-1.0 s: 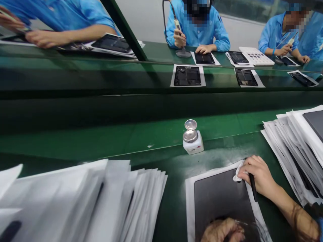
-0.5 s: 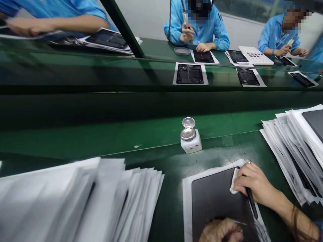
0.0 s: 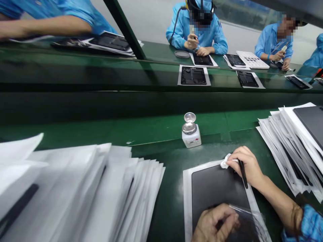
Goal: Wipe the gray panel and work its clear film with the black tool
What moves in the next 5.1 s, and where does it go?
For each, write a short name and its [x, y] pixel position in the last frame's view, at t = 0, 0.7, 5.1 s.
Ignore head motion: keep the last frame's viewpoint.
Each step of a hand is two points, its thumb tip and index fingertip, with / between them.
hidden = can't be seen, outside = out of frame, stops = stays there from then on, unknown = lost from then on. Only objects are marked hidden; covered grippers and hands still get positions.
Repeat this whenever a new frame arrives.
white wiping cloth: [225, 162] [217, 173] [217, 173]
black pen-like tool: [243, 173] [268, 179] [264, 188]
clear plastic film: [248, 222] [244, 220] [242, 215]
left hand: [237, 213]/[236, 226] [228, 202]/[229, 212] [230, 206]/[229, 208]
right hand: [222, 162]/[223, 165] [263, 199]/[263, 187] [252, 198]/[255, 193]

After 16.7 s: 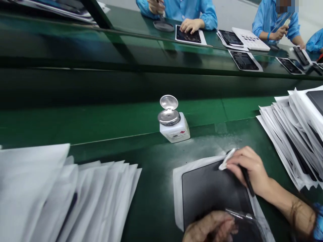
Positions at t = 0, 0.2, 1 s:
white wiping cloth: [227, 160] [217, 182] [218, 181]
black pen-like tool: [247, 180] [251, 182] [265, 191]
right hand: [226, 165]/[222, 168] [231, 179]/[221, 174] [251, 211]/[255, 204]

